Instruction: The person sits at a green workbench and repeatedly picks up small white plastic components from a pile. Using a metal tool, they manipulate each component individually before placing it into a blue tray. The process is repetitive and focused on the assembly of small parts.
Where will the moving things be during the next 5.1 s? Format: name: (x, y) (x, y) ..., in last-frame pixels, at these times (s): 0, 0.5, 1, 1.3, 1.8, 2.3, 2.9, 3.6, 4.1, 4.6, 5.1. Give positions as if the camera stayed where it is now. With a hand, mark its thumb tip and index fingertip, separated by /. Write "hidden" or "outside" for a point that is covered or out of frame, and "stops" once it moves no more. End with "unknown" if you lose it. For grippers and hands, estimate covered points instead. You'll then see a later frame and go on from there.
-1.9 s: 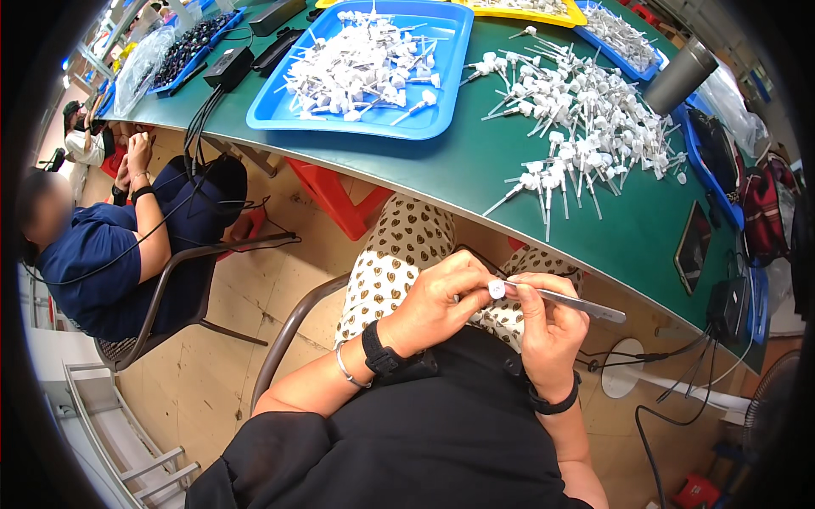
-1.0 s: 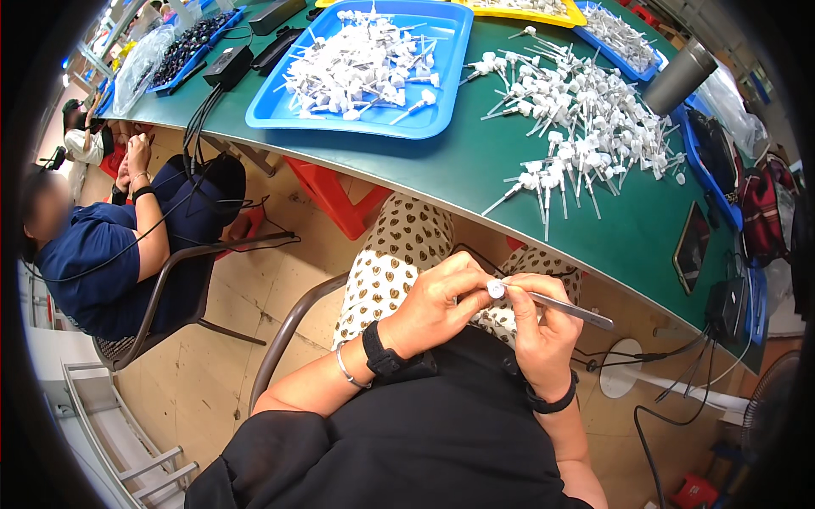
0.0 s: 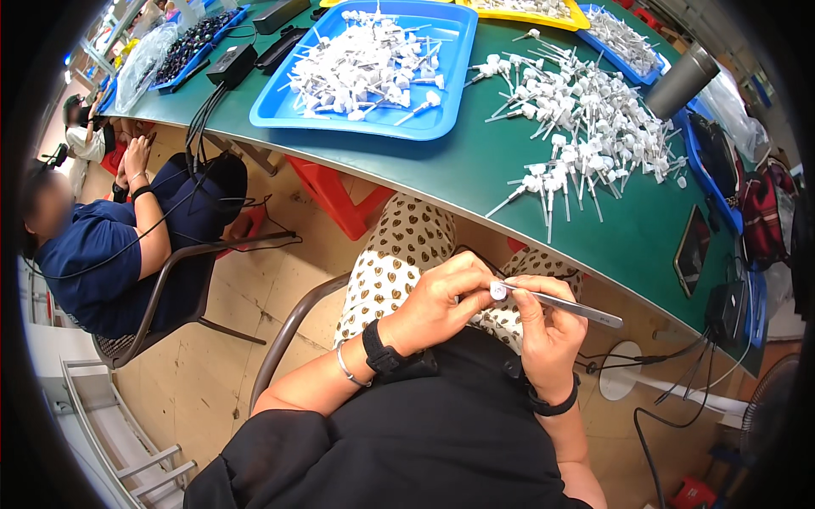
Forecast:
metal tweezers: (565, 304) (566, 304) (550, 316) (556, 310) (565, 307) (595, 310) (602, 309) (579, 313) (569, 316) stops
white plastic stemmed component: (527, 186) (527, 186) (527, 186) (527, 186) (527, 186) (527, 186) (506, 148) (503, 277) (503, 283) stops
left hand: (495, 295)/(499, 289) (496, 300)/(501, 290) (494, 300)/(501, 287) (490, 297)/(499, 287) (486, 292)/(497, 286) (388, 63)/(387, 22) (494, 157)/(491, 150) (499, 283)/(505, 273) (499, 290)/(506, 277) stops
right hand: (515, 291)/(517, 284) (515, 289)/(517, 285) (505, 293)/(511, 291) (505, 297)/(512, 286) (518, 295)/(525, 283) (557, 293)/(565, 278) (563, 294)/(571, 278) (535, 300)/(543, 283) (519, 295)/(531, 286) stops

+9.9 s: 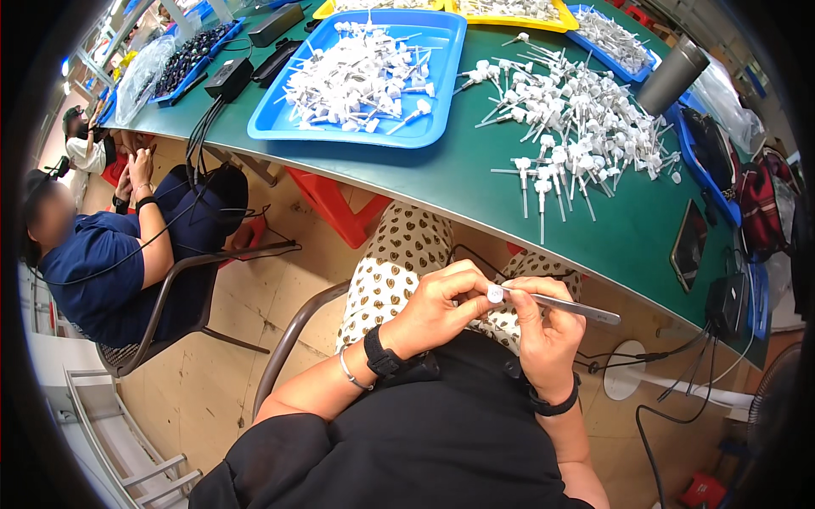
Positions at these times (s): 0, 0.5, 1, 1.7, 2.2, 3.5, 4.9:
metal tweezers: (563, 304) (564, 302) (561, 301) (554, 308) (565, 306) (555, 309) (608, 302)
left hand: (495, 301)/(496, 295) (495, 300)/(496, 294) (495, 299)/(495, 295) (495, 301)/(495, 296) (487, 297)/(493, 293) (480, 290)/(490, 281) (513, 167)/(497, 161)
right hand: (513, 292)/(515, 287) (513, 290)/(516, 285) (513, 289)/(515, 285) (505, 293)/(510, 289) (516, 294)/(522, 285) (510, 297)/(516, 285) (568, 286)/(574, 274)

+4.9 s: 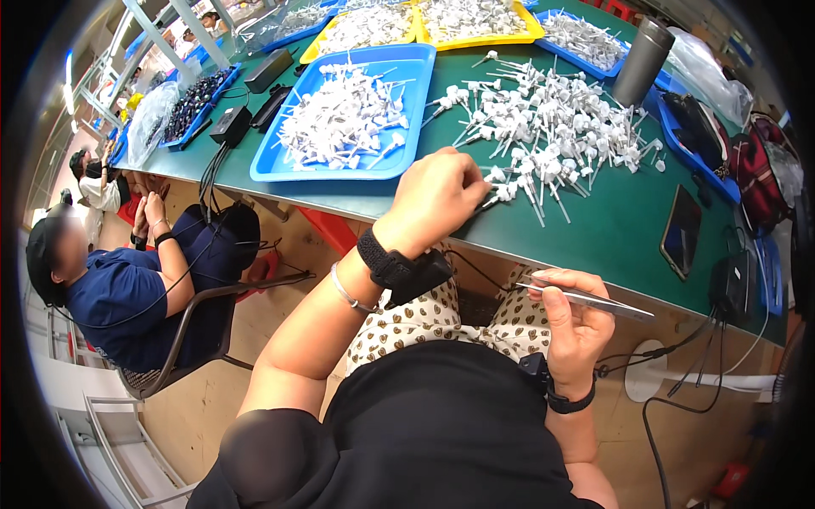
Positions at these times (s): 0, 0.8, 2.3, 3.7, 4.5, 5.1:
metal tweezers: (586, 299) (553, 308) (545, 307) (548, 304) (537, 313) (545, 307)
white plastic stemmed component: (488, 181) (478, 297) (483, 309) stops
left hand: (487, 182)/(473, 180) (474, 301)/(480, 290) (479, 313)/(485, 302) stops
right hand: (544, 288)/(548, 276) (508, 306)/(512, 289) (498, 304)/(499, 297) (499, 299)/(502, 294) (488, 301)/(491, 299) (497, 300)/(500, 295)

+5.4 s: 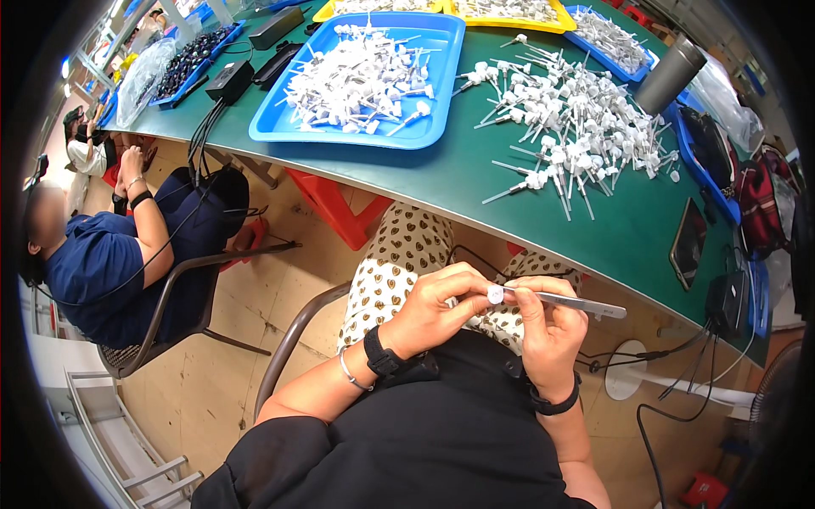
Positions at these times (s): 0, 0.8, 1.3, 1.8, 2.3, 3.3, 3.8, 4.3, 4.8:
metal tweezers: (565, 300) (560, 304) (601, 297) hidden hidden (614, 296) (563, 295) stops
white plastic stemmed component: (532, 182) (532, 182) (532, 182) (532, 182) (552, 170) (523, 259) (490, 271) (494, 278) (493, 279)
left hand: (489, 302)/(495, 292) (487, 302)/(493, 294) (483, 289)/(491, 285) (428, 84)/(422, 25) (550, 179)/(548, 163) (516, 269)/(522, 256) (489, 277)/(489, 268) (492, 283)/(492, 277) (493, 284)/(490, 279)
right hand: (518, 290)/(520, 285) (512, 293)/(514, 291) (566, 288)/(568, 274) outside outside/(701, 469) (584, 290)/(585, 265) (518, 286)/(520, 266) (516, 280)/(515, 271) (517, 279)/(515, 272)

